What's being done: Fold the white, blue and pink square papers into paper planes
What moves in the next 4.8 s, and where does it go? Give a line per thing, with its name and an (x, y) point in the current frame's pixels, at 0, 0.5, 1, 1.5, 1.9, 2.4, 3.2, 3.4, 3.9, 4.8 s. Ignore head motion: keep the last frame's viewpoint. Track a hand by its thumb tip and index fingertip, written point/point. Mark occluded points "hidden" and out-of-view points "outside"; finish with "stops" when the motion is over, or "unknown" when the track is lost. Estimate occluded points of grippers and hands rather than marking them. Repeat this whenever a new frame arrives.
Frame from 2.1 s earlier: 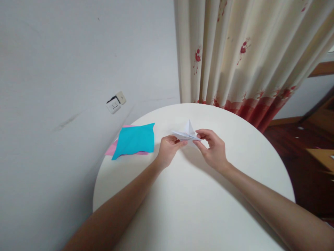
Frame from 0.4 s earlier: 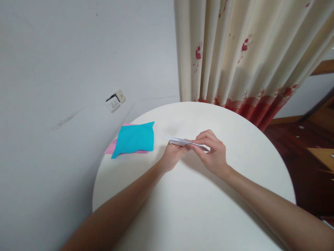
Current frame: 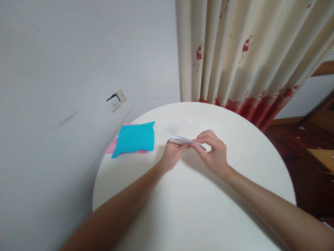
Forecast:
white folded paper plane: (187, 142) (195, 137) (196, 140) (197, 139) (197, 140) (197, 139) (191, 137) stops

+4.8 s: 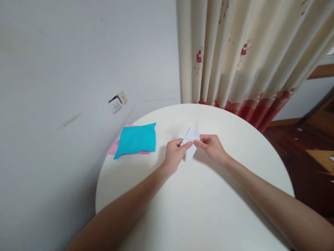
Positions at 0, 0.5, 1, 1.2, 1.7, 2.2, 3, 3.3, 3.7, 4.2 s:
white folded paper plane: (192, 137) (199, 134) (190, 139) (189, 138) (194, 138) (194, 138) (200, 136) (202, 136) (199, 138) (197, 142)
left hand: (193, 142)/(192, 145) (183, 135)/(183, 134) (192, 142)/(191, 143) (191, 141)/(190, 143) (189, 139)/(189, 140) (190, 141)/(191, 142) (189, 145)/(187, 134) (191, 144)/(190, 136) (194, 148)/(190, 134) (193, 148)/(189, 133)
right hand: (193, 141)/(194, 145) (202, 134)/(202, 137) (198, 138)/(199, 142) (200, 136)/(198, 137) (199, 139)/(199, 142) (198, 139)/(198, 140) (204, 133)/(203, 134) (207, 132)/(205, 134) (203, 135)/(201, 135) (203, 137)/(201, 140)

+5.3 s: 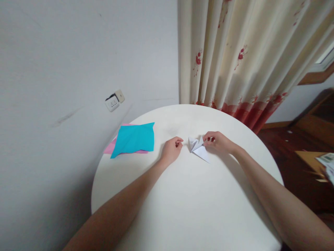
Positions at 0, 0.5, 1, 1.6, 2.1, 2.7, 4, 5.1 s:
white folded paper plane: (198, 148) (205, 139) (216, 121) (217, 120) (210, 120) (206, 118) (203, 120) (203, 120)
left hand: (181, 144)/(183, 142) (181, 143)/(184, 142) (182, 142)/(184, 141) (182, 141)/(184, 141) (181, 142)/(184, 141) (181, 143)/(184, 142) (177, 143)/(181, 141) (158, 140)/(153, 136)
right hand: (203, 144)/(203, 143) (210, 134)/(209, 134) (223, 119)/(221, 120) (229, 121)/(226, 120) (217, 121)/(215, 120) (204, 124)/(210, 119) (193, 145)/(189, 146) (190, 147)/(185, 145)

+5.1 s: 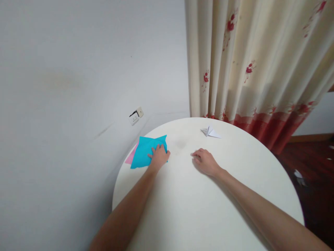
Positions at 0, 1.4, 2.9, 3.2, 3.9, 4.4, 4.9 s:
blue square paper: (149, 151) (190, 168) (195, 174) stops
left hand: (168, 151)/(164, 147) (196, 166)/(195, 153) (192, 160)/(186, 149) (190, 158)/(184, 148) (193, 165)/(195, 154) (193, 164)/(194, 152) (196, 166)/(196, 155)
right hand: (196, 159)/(192, 157) (205, 154)/(205, 141) (196, 160)/(198, 149) unknown

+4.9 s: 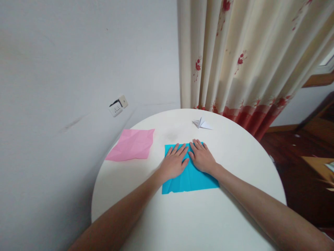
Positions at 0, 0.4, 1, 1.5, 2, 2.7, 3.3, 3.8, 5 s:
right hand: (190, 152)/(190, 143) (199, 142)/(198, 143) (202, 142)/(204, 143) (202, 145)/(204, 137) (199, 148)/(196, 144) (197, 164)/(185, 155) (193, 157)/(189, 151) (201, 154)/(198, 141) (188, 162)/(189, 148)

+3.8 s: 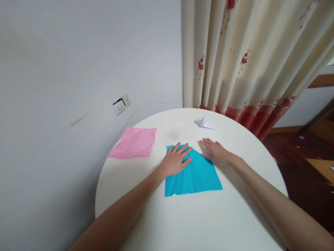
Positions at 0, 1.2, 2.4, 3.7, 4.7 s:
left hand: (191, 160)/(193, 149) (186, 155)/(188, 144) (184, 153)/(188, 144) (186, 155)/(190, 148) (181, 148)/(181, 139)
right hand: (203, 153)/(200, 141) (189, 161)/(191, 147) (186, 160)/(184, 149) (190, 152)/(186, 142) (187, 158)/(185, 147)

